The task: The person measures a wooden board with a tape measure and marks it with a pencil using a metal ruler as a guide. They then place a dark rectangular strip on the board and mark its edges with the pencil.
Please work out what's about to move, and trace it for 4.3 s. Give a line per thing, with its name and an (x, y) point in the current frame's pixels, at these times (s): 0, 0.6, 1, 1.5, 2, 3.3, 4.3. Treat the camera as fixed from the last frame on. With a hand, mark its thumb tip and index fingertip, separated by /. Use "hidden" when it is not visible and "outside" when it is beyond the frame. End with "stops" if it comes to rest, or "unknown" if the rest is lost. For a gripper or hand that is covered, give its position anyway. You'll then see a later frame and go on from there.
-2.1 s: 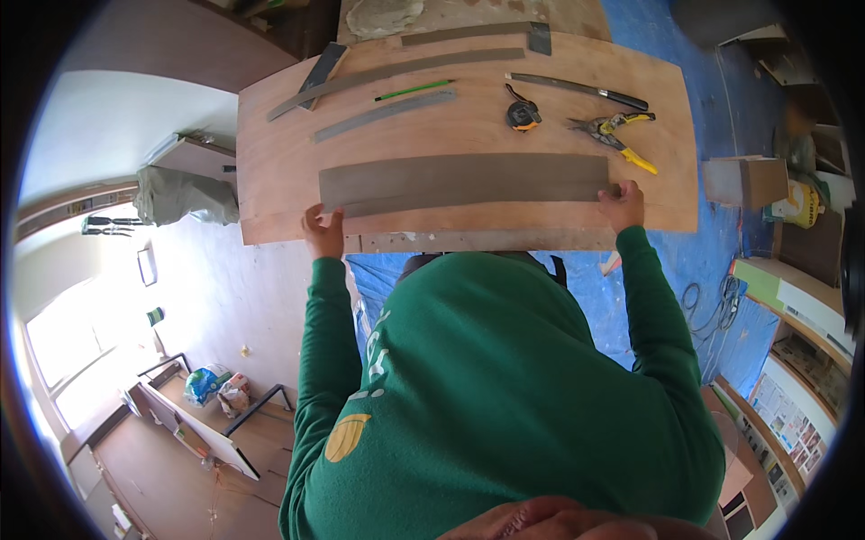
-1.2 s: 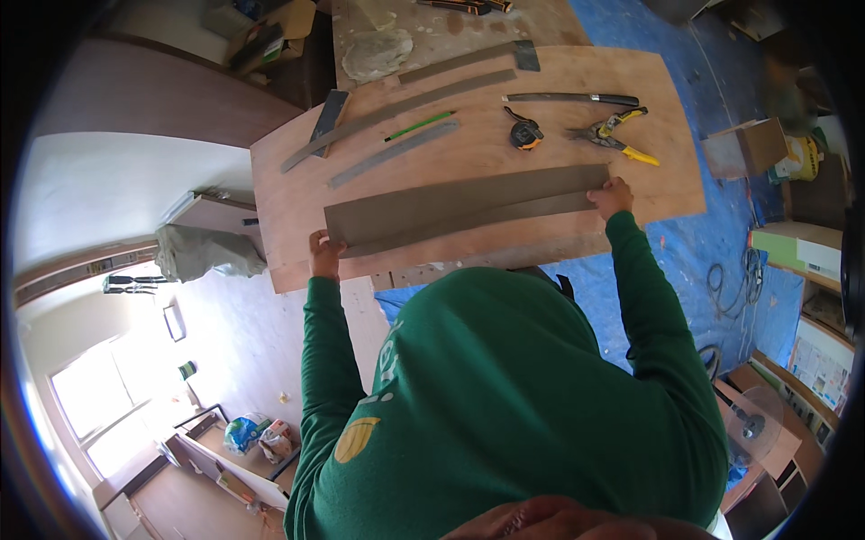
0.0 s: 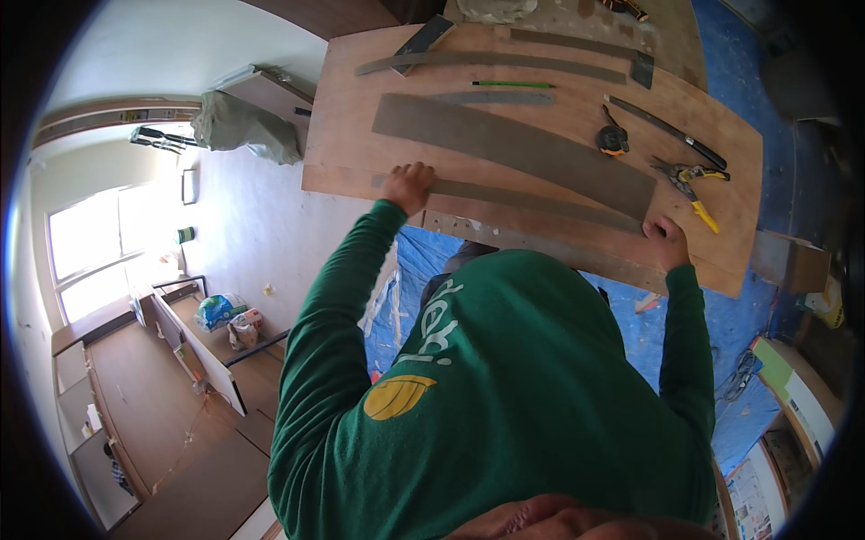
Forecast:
narrow dark laminate strip: (515, 198) (522, 195) (531, 195) (521, 192) (521, 192) (521, 192) (542, 199)
black sanding block: (422, 43) (422, 43) (422, 43) (422, 43) (422, 43) (490, 106) (472, 190)
left hand: (423, 185)/(429, 177) (388, 169)/(390, 169) (474, 248)/(462, 260) (430, 241)/(437, 244) (421, 91)/(416, 90) (477, 131)/(472, 114) (404, 194)/(410, 169)
right hand: (645, 224)/(649, 228) (646, 236)/(654, 236) (656, 226)/(661, 222) (605, 177)/(606, 166) (607, 233)/(608, 226) (509, 224)/(558, 204) (452, 197)/(454, 171)

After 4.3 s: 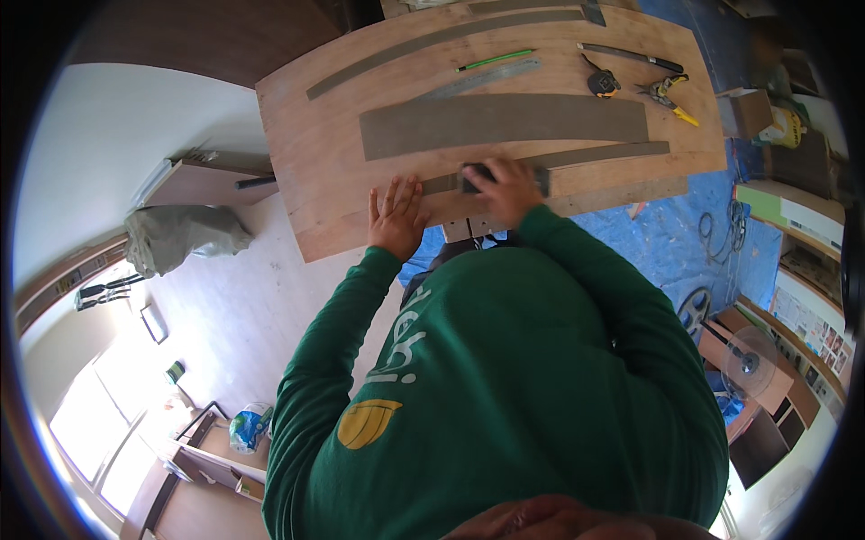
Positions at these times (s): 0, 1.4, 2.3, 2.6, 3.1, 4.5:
narrow dark laminate strip: (557, 159) (548, 161) (537, 167) (537, 163) (546, 160) (534, 159)
black sanding block: (503, 178) (484, 187) (622, 170) (666, 162) (533, 181) (465, 180)
right hand: (478, 194)/(469, 167) (474, 196)/(467, 167) (611, 169)/(624, 150) (653, 156)/(665, 146) (505, 186)/(500, 160) (450, 198)/(427, 178)

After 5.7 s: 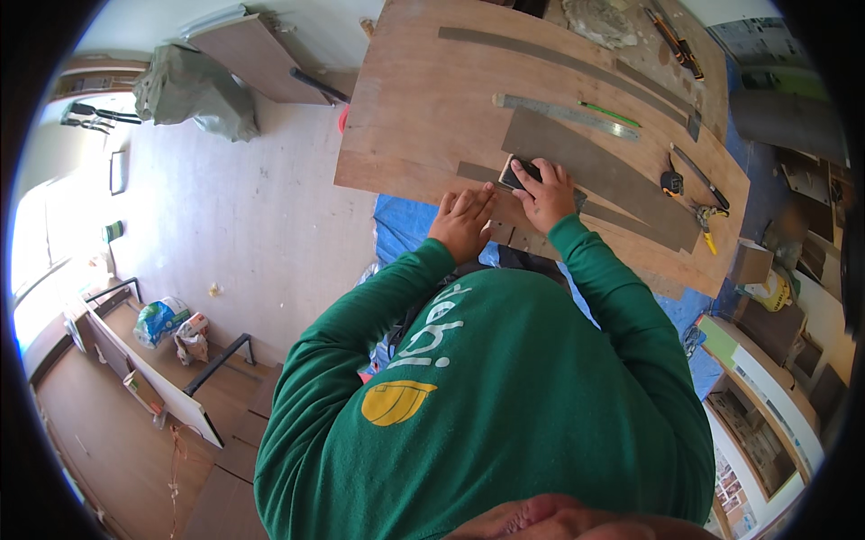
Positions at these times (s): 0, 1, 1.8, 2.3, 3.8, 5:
narrow dark laminate strip: (592, 208) (589, 206) (582, 204) (594, 211) (585, 70) (586, 66)
black sanding block: (539, 185) (501, 168) (657, 304) (584, 338) (589, 339) (605, 335)
left hand: (488, 232)/(495, 196) (493, 235)/(499, 198) (492, 219)/(499, 185) (503, 190)/(507, 176) (492, 49)/(498, 26) (529, 216)/(530, 217)
right hand: (518, 192)/(511, 164) (484, 178)/(470, 153) (643, 306)/(660, 297) (570, 336)/(586, 331) (575, 335)/(589, 332) (590, 331)/(605, 327)

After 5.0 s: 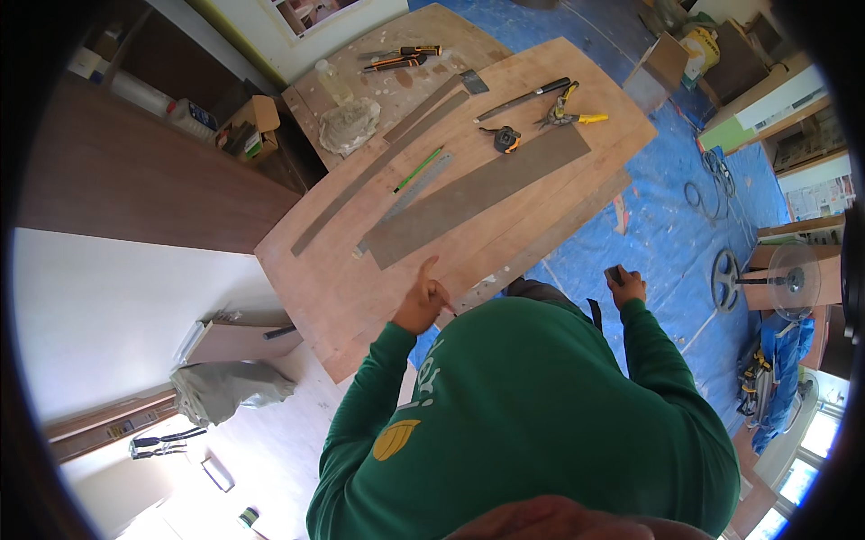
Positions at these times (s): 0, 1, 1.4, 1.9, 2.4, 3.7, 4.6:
wide dark laminate strip: (480, 190) (480, 190) (480, 190) (480, 190) (477, 188) (479, 228) (473, 229)
black sanding block: (616, 277) (621, 172) (619, 132) (592, 90) (609, 97) stops
left hand: (443, 291)/(448, 290) (810, 168)/(789, 174) (522, 176)/(526, 205) (490, 284)/(482, 271) (399, 253)/(383, 259) (383, 319)/(374, 325) (437, 279)/(448, 290)
right hand: (608, 286)/(617, 267) (609, 152)/(610, 133) (604, 149)/(605, 128) (587, 98)/(581, 81) (579, 142)/(580, 139) (567, 154)/(571, 157) (566, 180)/(558, 165)

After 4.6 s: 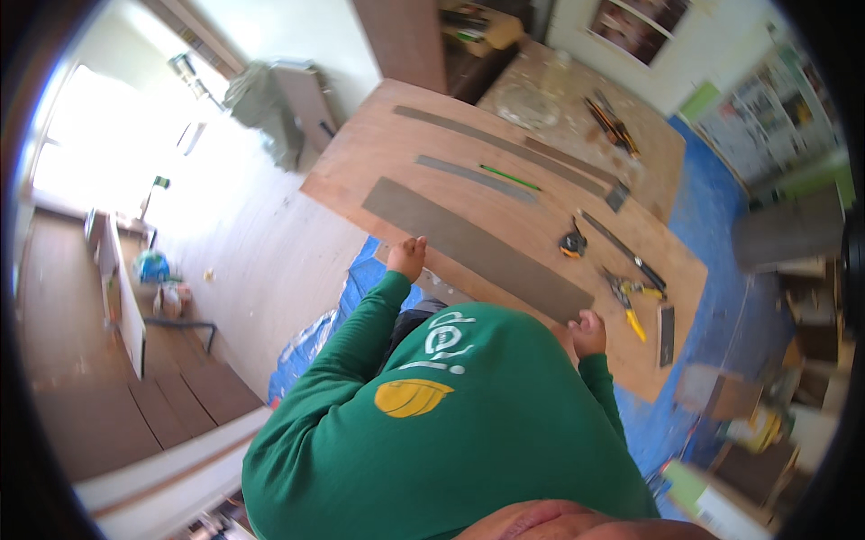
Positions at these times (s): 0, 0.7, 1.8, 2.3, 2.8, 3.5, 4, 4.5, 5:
wide dark laminate strip: (480, 250) (483, 256) (465, 239) stops
black and orange tape measure: (573, 244) (573, 244) (544, 249) (548, 262) (538, 286) (623, 379) (600, 307) (498, 154) (443, 118)
left hand: (422, 237)/(418, 252) (437, 261)/(433, 233) (530, 259)/(531, 245) (531, 274)/(528, 261) (530, 269)/(523, 271) (297, 135)/(300, 141) (369, 180)/(372, 186) (379, 167)/(368, 155) (385, 170)/(377, 158)
right hand: (567, 325)/(580, 313) (558, 330)/(582, 312) (558, 256)/(545, 241) (558, 248)/(546, 255) (532, 282)/(526, 273) (618, 363)/(617, 368) (582, 289)/(582, 298) (461, 139)/(469, 146) (409, 106)/(417, 113)

